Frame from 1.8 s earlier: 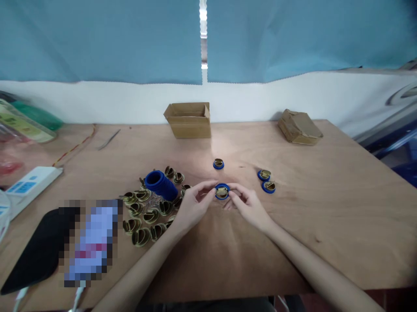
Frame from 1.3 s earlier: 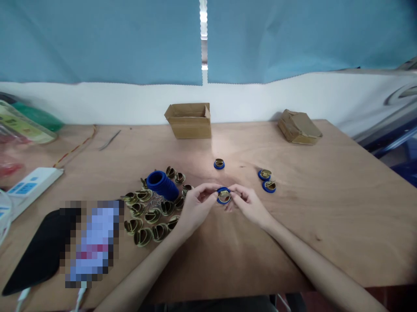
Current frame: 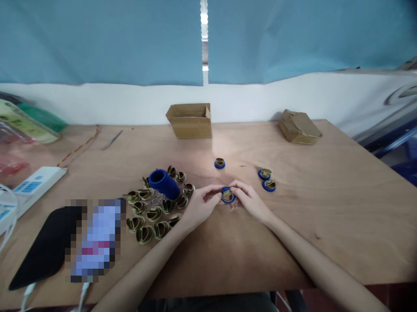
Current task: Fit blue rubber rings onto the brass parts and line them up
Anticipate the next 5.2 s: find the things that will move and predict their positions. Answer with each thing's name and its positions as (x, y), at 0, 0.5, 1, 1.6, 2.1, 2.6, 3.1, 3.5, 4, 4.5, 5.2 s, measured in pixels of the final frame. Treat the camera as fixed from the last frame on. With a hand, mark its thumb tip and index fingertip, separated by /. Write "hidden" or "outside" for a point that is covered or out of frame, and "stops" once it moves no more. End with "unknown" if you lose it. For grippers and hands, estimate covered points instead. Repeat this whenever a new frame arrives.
brass part with blue rubber ring: (228, 196) (231, 199) (225, 188) (226, 191) (223, 189) (256, 205) (275, 199) stops
blue rubber ring: (157, 177) (157, 177) (157, 177) (157, 177) (157, 177) (157, 177) (157, 177) (157, 177) (155, 177) (158, 176) (197, 185)
left hand: (223, 195)/(228, 189) (229, 200)/(231, 199) (225, 193)/(223, 186) (225, 195)/(227, 187) (224, 189)/(220, 188) (225, 200)/(230, 201) (225, 201)/(230, 203) (224, 201)/(228, 202) (163, 170)/(153, 157) (168, 172)/(151, 158) (198, 187)/(203, 178)
right hand: (228, 188)/(228, 194) (227, 188)/(231, 199) (230, 190)/(223, 186) (230, 191)/(225, 190) (230, 192)/(233, 190) (258, 203)/(272, 206) (271, 196)/(292, 214) (266, 184)/(287, 196) (224, 204)/(232, 211) stops

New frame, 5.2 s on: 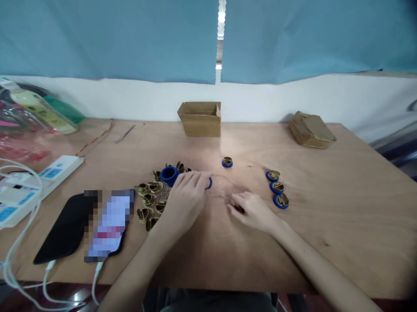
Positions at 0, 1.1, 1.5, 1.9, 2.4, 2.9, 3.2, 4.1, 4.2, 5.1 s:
blue rubber ring: (205, 182) (208, 186) (209, 187) (207, 188) (205, 188) (203, 191) (203, 192) (230, 188) stops
round brass part: hidden hidden hidden hidden (205, 189) (203, 191) (203, 191) (230, 189) (232, 190) (234, 188)
left hand: (207, 184)/(212, 176) (196, 192)/(211, 181) (206, 188)/(213, 184) (207, 190)/(208, 187) (203, 191)/(206, 188) (196, 189)/(202, 189) (195, 191)/(201, 192) (222, 193)/(231, 191) (226, 196)/(234, 192) (223, 188)/(225, 181)
right hand: (231, 206)/(238, 211) (231, 206)/(237, 211) (231, 206)/(236, 211) (231, 206)/(237, 211) (231, 205)/(236, 211) (231, 205)/(236, 211) (231, 205)/(236, 211) (233, 194)/(229, 186) (234, 195)/(228, 185) (237, 193)/(230, 187)

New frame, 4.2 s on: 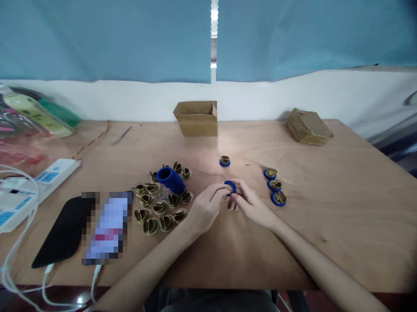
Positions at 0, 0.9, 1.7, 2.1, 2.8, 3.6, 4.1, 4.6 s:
left hand: (223, 195)/(231, 191) (220, 187)/(221, 180) (224, 192)/(228, 190) (224, 190)/(228, 188) (223, 188)/(229, 189) (221, 186)/(224, 188) (224, 184)/(226, 187) (225, 183)/(226, 193)
right hand: (231, 194)/(226, 184) (234, 191)/(227, 186) (233, 196)/(225, 191) (234, 188)/(227, 189) (232, 190)/(232, 193) (232, 191)/(229, 191) (233, 192)/(231, 193) (231, 190)/(232, 199)

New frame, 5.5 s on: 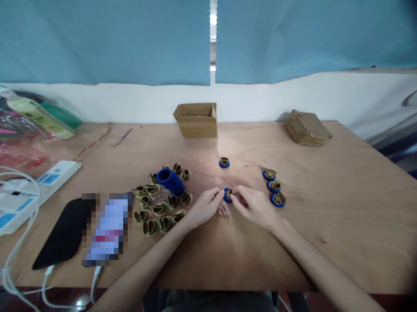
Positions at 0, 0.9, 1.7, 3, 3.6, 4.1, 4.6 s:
blue rubber ring: (229, 195) (270, 158) (269, 163) (265, 164) stops
round brass part: (230, 194) (270, 159) (270, 162) (266, 162) stops
blue rubber ring: (164, 175) (164, 175) (164, 175) (164, 175) (164, 175) (165, 175) (180, 193)
left hand: (228, 190)/(226, 202) (229, 201)/(229, 209) (229, 202)/(229, 209) (228, 202)/(228, 211) (228, 208)/(232, 212) (171, 177)/(165, 165) (184, 198)/(182, 187)
right hand: (233, 197)/(234, 199) (273, 163)/(269, 164) (276, 161)/(271, 168) (271, 165)/(264, 163) (264, 171)/(259, 169) (223, 210)/(215, 200) (223, 209)/(215, 200)

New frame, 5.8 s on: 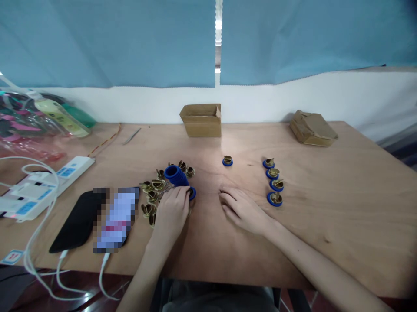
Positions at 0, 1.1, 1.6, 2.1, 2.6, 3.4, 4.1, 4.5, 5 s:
blue rubber ring: (190, 193) (192, 193) (190, 194) (210, 197) (231, 201) (229, 195) (230, 198) (233, 200) (233, 199)
round brass part: hidden hidden (190, 194) (210, 198) (230, 202) (230, 195) (230, 199) (233, 201) (233, 200)
left hand: (187, 193)/(190, 191) (189, 194)/(189, 197) (188, 191)/(188, 194) (207, 197)/(208, 198) (228, 202)/(231, 201) (228, 195)/(229, 188) (225, 193)/(231, 193) (226, 194)/(231, 199) (228, 195)/(233, 197)
right hand: (225, 206)/(218, 199) (243, 188)/(247, 195) (249, 194)/(255, 200) (251, 194)/(260, 199) (245, 196)/(249, 201) (239, 195)/(232, 196) (234, 193)/(226, 193) (236, 194)/(231, 197) (236, 194)/(233, 195)

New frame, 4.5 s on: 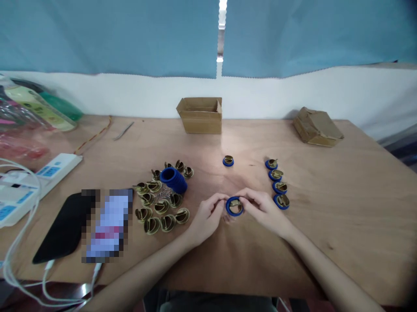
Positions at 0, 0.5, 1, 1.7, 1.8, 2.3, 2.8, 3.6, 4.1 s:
blue rubber ring: (235, 205) (235, 204) (233, 207) (232, 201) (232, 201) (230, 200) (230, 198) stops
round brass part: (235, 206) (235, 205) (233, 207) (232, 201) (232, 201) (230, 200) (230, 199) (229, 199) (226, 200)
left hand: (227, 199)/(232, 203) (230, 200)/(234, 201) (231, 204)/(232, 206) (232, 205)/(232, 194) (233, 208)/(233, 194) (236, 210)/(234, 197) (234, 209)/(232, 197) (228, 196)/(229, 196) (227, 193)/(225, 194)

